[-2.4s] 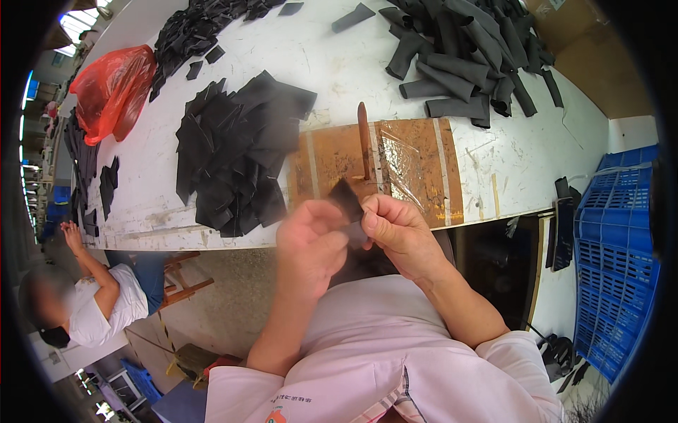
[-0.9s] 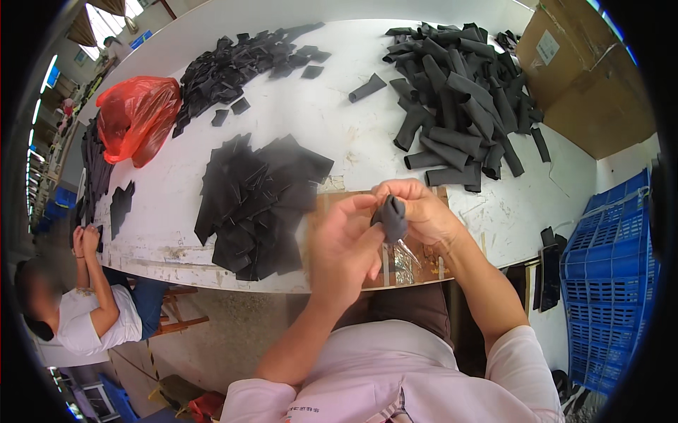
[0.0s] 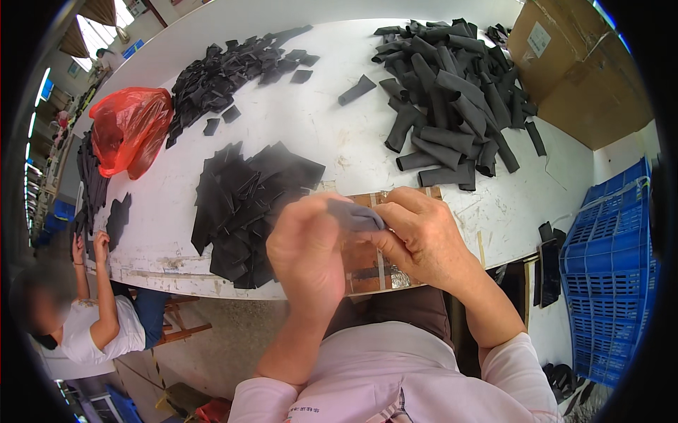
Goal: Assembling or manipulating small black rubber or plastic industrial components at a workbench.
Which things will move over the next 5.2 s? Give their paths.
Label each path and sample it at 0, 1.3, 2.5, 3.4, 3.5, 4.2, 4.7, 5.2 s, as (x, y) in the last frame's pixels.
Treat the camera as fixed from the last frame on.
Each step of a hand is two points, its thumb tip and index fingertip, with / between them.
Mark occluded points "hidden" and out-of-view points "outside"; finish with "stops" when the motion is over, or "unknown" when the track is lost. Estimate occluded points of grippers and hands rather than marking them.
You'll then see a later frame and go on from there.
black fabric sleeve: hidden hidden (284, 141) (420, 254) (418, 255) (382, 255) (359, 273) (377, 306)
left hand: (334, 219)/(340, 205) (316, 213)/(334, 208) (273, 151)/(267, 150) (379, 308)/(369, 283) (380, 303)/(372, 283) (372, 287)/(366, 284) (355, 290)/(349, 274) (362, 307)/(366, 281)
right hand: (367, 244)/(385, 225) (367, 241)/(389, 238) (396, 249)/(394, 256) (399, 265)/(396, 256) (397, 265)/(395, 256) (381, 292)/(388, 273) (373, 279)/(373, 276) (376, 279)/(377, 286)

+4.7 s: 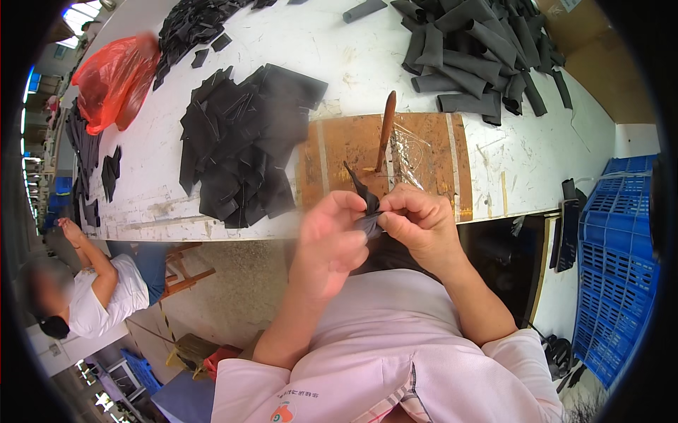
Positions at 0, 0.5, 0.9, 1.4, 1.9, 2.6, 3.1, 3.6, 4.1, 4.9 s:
black fabric sleeve: (367, 206) (388, 249) (391, 223) (380, 123) (365, 122) (363, 133) (389, 129) (377, 135) (399, 130) (361, 136)
left hand: (361, 227)/(355, 207) (370, 249)/(375, 217) (381, 211)/(376, 199) (342, 109)/(349, 103) (331, 121)/(343, 96) (326, 130)/(351, 108) (358, 128)/(358, 117) (404, 134)/(396, 110) (412, 145)/(409, 137) (298, 112)/(329, 110)
right hand: (384, 215)/(383, 211) (388, 214)/(389, 224) (399, 203)/(404, 206) (401, 101)/(405, 129) (385, 99)/(385, 129) (375, 108)/(384, 136) (389, 141)/(407, 126) (383, 166)/(401, 153) (382, 167)/(392, 162) (374, 172)/(398, 164)

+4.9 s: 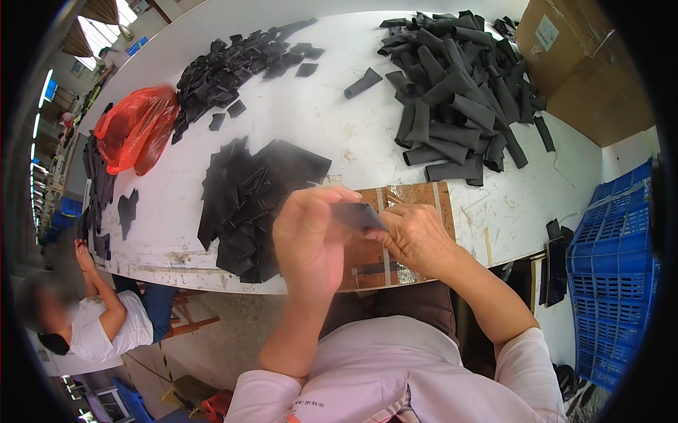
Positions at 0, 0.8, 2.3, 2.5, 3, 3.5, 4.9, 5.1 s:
black fabric sleeve: (302, 162) (312, 170) (377, 257) (374, 263) (365, 250) (342, 241) (366, 248) (358, 245)
left hand: (313, 206)/(334, 203) (305, 156)/(304, 153) (349, 262)/(355, 262) (354, 264)/(357, 262) (354, 265)/(352, 258) (361, 261)/(360, 254) (360, 273)/(355, 258) (348, 266)/(344, 251)
right hand: (370, 240)/(390, 233) (441, 207)/(420, 227) (389, 275)/(387, 262) (384, 280)/(383, 262) (373, 275)/(373, 265) (380, 263)/(377, 255) (376, 271)/(375, 273) (374, 263)/(376, 270)

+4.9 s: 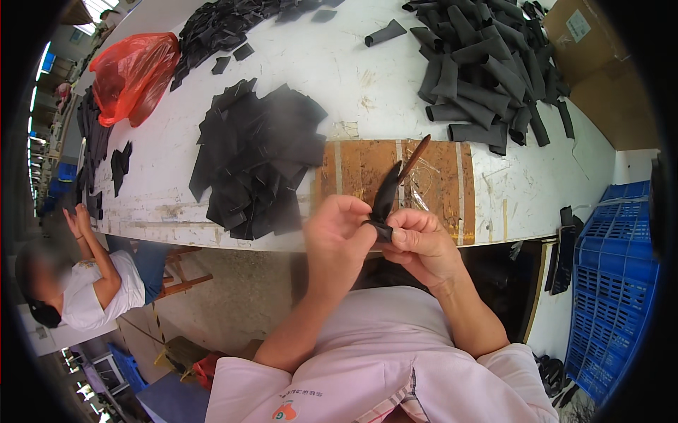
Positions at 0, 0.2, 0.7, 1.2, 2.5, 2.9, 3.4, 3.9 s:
black fabric sleeve: (383, 203) (375, 198) (398, 219) (390, 258) (392, 160) (416, 153) (394, 155) (387, 151)
left hand: (375, 231)/(370, 213) (363, 221)/(359, 204) (399, 236)/(392, 219) (356, 192)/(415, 135) (380, 174)/(383, 159) (425, 174)/(422, 163) (365, 143)/(385, 131) (416, 156)/(413, 127)
right hand: (394, 229)/(393, 232) (393, 221)/(394, 229) (408, 234)/(415, 231) (467, 164)/(457, 184) (398, 185)/(417, 175) (401, 184)/(406, 181) (399, 184)/(421, 181) (397, 186)/(414, 184)

